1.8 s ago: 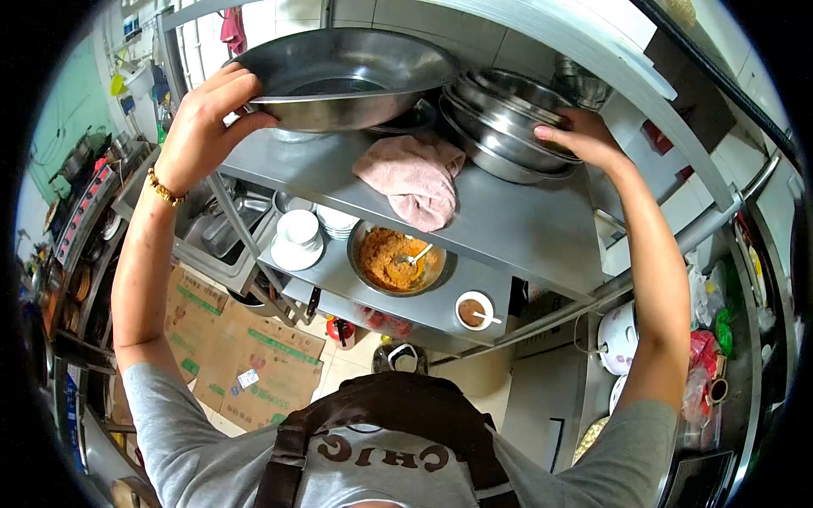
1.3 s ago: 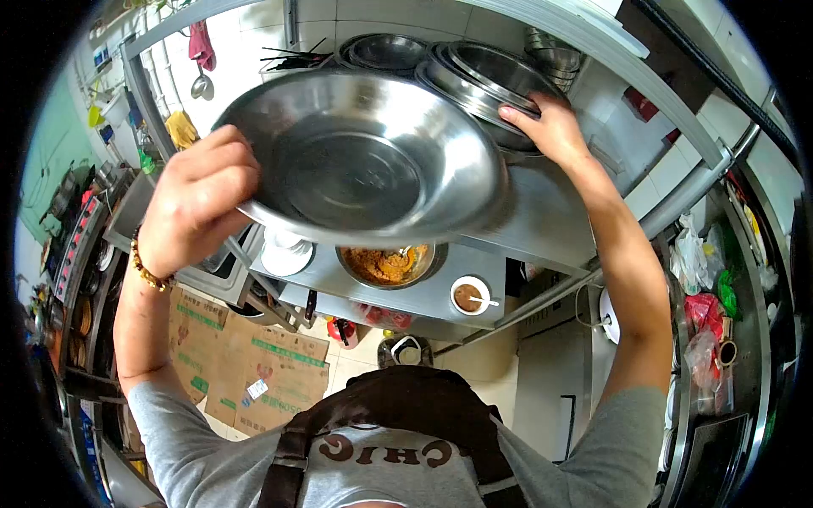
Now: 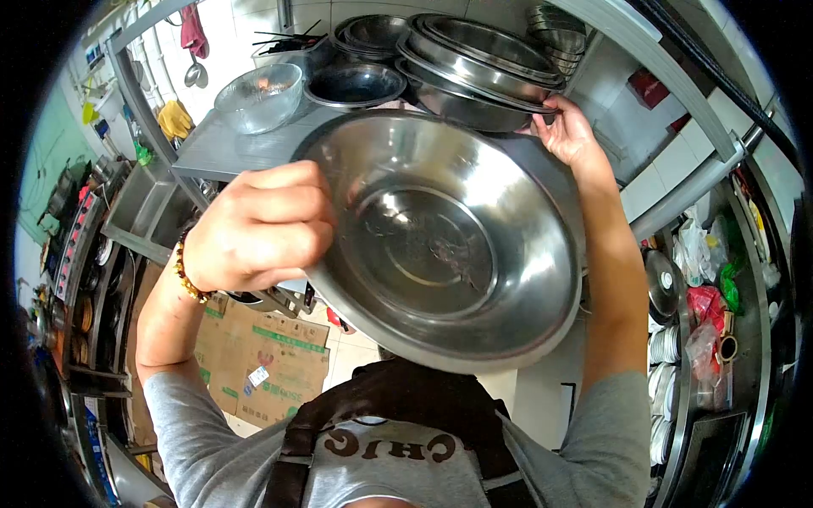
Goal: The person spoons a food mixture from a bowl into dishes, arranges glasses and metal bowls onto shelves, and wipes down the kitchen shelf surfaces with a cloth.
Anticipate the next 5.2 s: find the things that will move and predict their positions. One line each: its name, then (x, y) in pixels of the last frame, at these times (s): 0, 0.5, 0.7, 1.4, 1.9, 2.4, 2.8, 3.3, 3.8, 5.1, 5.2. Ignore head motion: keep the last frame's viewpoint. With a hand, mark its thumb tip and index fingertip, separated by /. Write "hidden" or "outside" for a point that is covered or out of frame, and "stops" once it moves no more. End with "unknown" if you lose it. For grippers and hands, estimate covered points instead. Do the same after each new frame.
large steel basin: (434, 239) (538, 221) (539, 214) (536, 214) (531, 220) (526, 217) (522, 213) (503, 203) (506, 207) (511, 241) (513, 230)
stack of large steel bowls: (480, 71) (479, 68) (473, 66) (471, 63) (473, 62) (475, 63) (477, 62) (486, 61) (490, 52) stops
left hand: (321, 264)/(310, 241) (467, 252)/(471, 218) (458, 238)/(461, 208) (439, 202)/(465, 163) (410, 66)/(415, 73) (414, 50)/(422, 61) (424, 57)/(429, 62) (444, 69)/(446, 65) (435, 47)/(434, 50) (418, 46)/(401, 34) (414, 43)/(396, 32)
right hand: (545, 98)/(539, 100) (542, 98)/(539, 98) (538, 85)/(533, 88) (530, 106)/(525, 107) (528, 107)/(521, 107) (531, 106)/(522, 106) (537, 102)/(528, 105) (547, 88)/(539, 93) (555, 67)/(555, 74) (570, 96)/(547, 99) (564, 89)/(542, 93)

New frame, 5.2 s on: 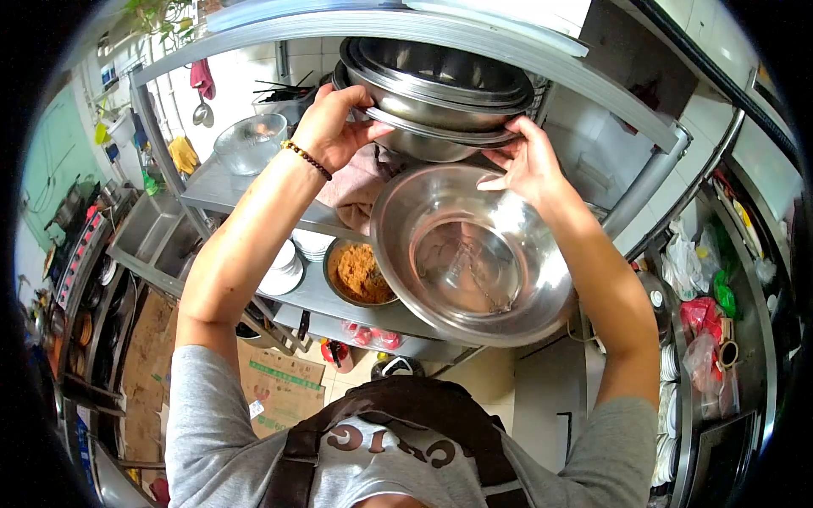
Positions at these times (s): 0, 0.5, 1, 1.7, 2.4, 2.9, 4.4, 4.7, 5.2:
large steel basin: (473, 254) (479, 206) (479, 206) (482, 241) (457, 198) (469, 195) (454, 137) (443, 139) (443, 139)
stack of large steel bowls: (436, 97) (439, 89) (495, 149) (492, 170) (467, 142) (468, 135) (450, 105) stops
dark shallow bowl: (323, 130) (323, 130) (323, 130) (323, 130) (323, 130) (323, 130) (323, 130) (330, 133) (328, 83)
left hand: (370, 97)/(359, 87) (378, 92)/(376, 94) (412, 145)/(409, 130) (401, 171)/(416, 149) (382, 148)/(373, 120) (442, 204)/(483, 178) (438, 176)/(458, 155) (314, 156)/(318, 153) (303, 94)/(307, 89)
right hand: (509, 120)/(492, 127) (516, 99)/(510, 106) (577, 221)/(568, 220) (572, 243)/(561, 259) (519, 229)/(534, 197) (621, 195)/(612, 181) (577, 109)/(584, 89) (656, 238)/(656, 231) (571, 374)/(575, 371)

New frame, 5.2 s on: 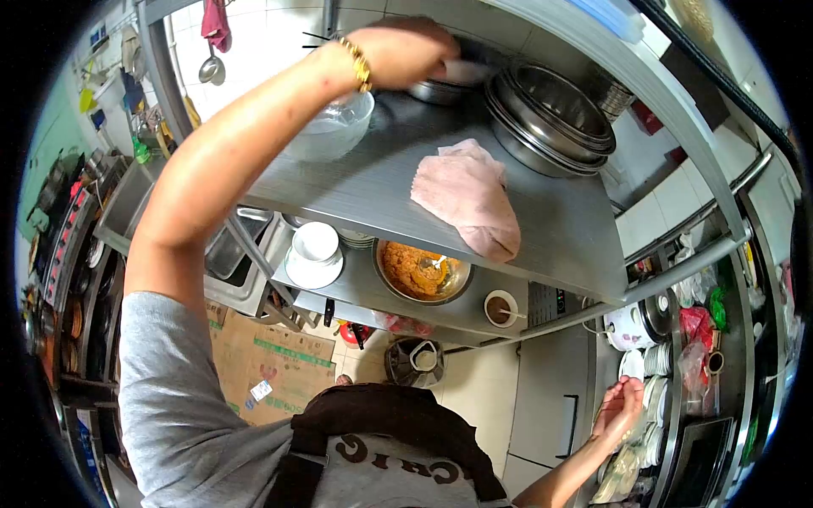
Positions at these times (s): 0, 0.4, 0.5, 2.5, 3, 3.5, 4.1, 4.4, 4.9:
small steel bowl: hidden hidden hidden (302, 207) (302, 207) (301, 198) (267, 233) (271, 295) (172, 261)
left hand: (434, 73)/(435, 67) (430, 59)/(438, 50) (433, 60)/(441, 48) unknown
right hand: (630, 382)/(633, 380) (573, 356)/(575, 351) (560, 353)/(562, 347) unknown

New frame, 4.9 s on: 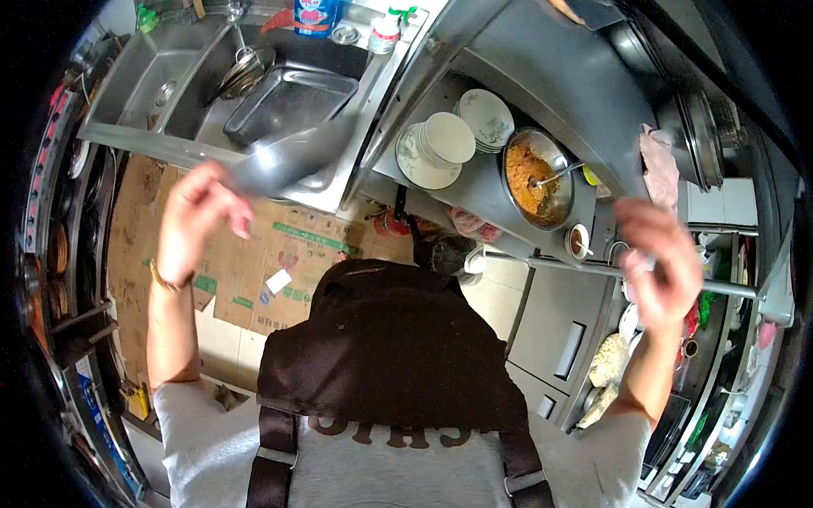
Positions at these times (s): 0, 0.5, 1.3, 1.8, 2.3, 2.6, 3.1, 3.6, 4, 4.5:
clear glass bowl: hidden (666, 36) (686, 36) (667, 30) (657, 32) stops
small steel bowl: (290, 157) (384, 173) (676, 54) (644, 48) (635, 35) stops
pink cloth: (659, 168) (659, 168) (659, 168) (659, 168) (659, 168) (653, 170) (615, 72) outside outside (536, 74)
orange peeler with grey handle: outside outside hidden hidden (572, 4) (565, 13) (613, 78) (517, 103) (377, 179) (475, 155)
left hand: (230, 190)/(237, 191) (306, 270)/(272, 226) (700, 70)/(694, 48) (656, 48)/(647, 39) (554, 6)/outside outside (567, 80)/(581, 59) (455, 142)/(466, 106) (346, 233)/(340, 205) (427, 189)/(438, 161)
right hand: (624, 254)/(627, 232) (667, 55)/(686, 48) (718, 50)/(710, 46) (670, 41)/(671, 36) (683, 103)/(684, 79) (651, 184)/(662, 154) (617, 82)/(612, 52) outside outside (538, 88)/(544, 47)

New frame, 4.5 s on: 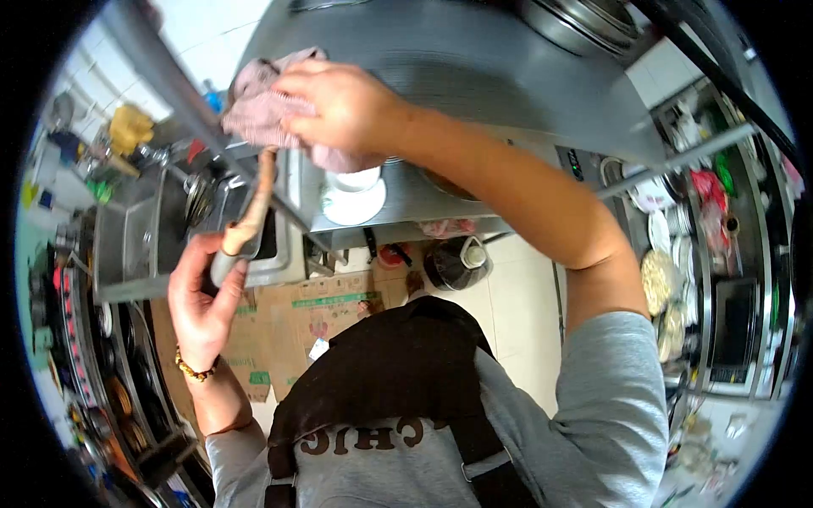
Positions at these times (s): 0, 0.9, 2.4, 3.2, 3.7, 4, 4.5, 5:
pink cloth: (286, 112) (597, 90) (603, 65) (649, 150) (444, 94) (603, 109) (404, 290) (349, 220)
orange peeler with grey handle: (244, 226) (265, 114) (303, 60) (321, 57) (316, 54) (332, 48) (364, 36) (349, 46)
left hand: (237, 264)/(231, 245) (278, 154)/(262, 138) (308, 78)/(305, 58) (318, 71)/(311, 55) (313, 75)/(299, 60) (324, 67)/(313, 53) (365, 61)/(362, 30) (308, 285)/(294, 254)
right hand: (288, 124)/(281, 85) (587, 91)/(579, 74) (598, 49)/(595, 43) (653, 149)/(657, 138) (464, 131)/(447, 114) (607, 129)/(599, 111) (417, 259)/(399, 256) (359, 189)/(339, 197)

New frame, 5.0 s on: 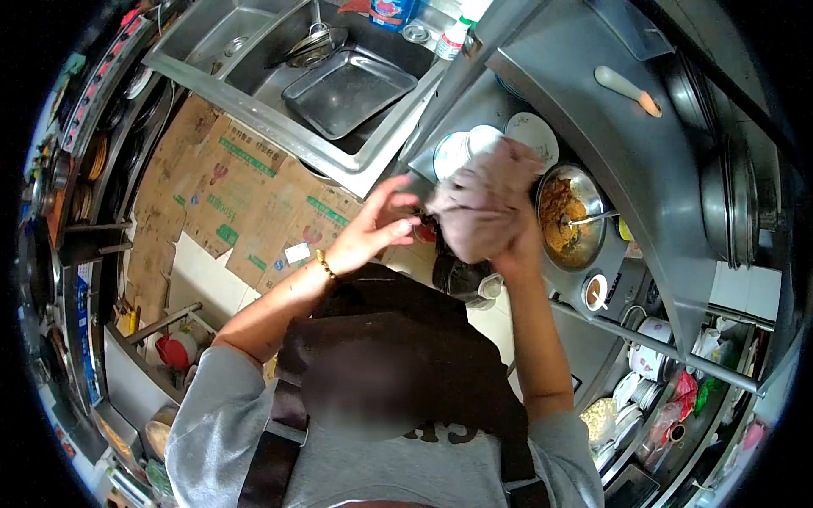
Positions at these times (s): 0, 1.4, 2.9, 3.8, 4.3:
pink cloth: (483, 201) (478, 88) (429, 219) (471, 200) (499, 186)
stack of white bowls on plates: (465, 151) (465, 151) (475, 173) (505, 150) (535, 143)
left hand: (406, 224)/(407, 181) (481, 123)/(487, 121) (446, 193)/(437, 196) (486, 168)/(478, 181) (524, 148)/(509, 155)
right hand: (520, 189)/(493, 175) (443, 270)/(444, 261) (496, 173)/(496, 170) (525, 171)/(523, 164) (569, 152)/(560, 155)

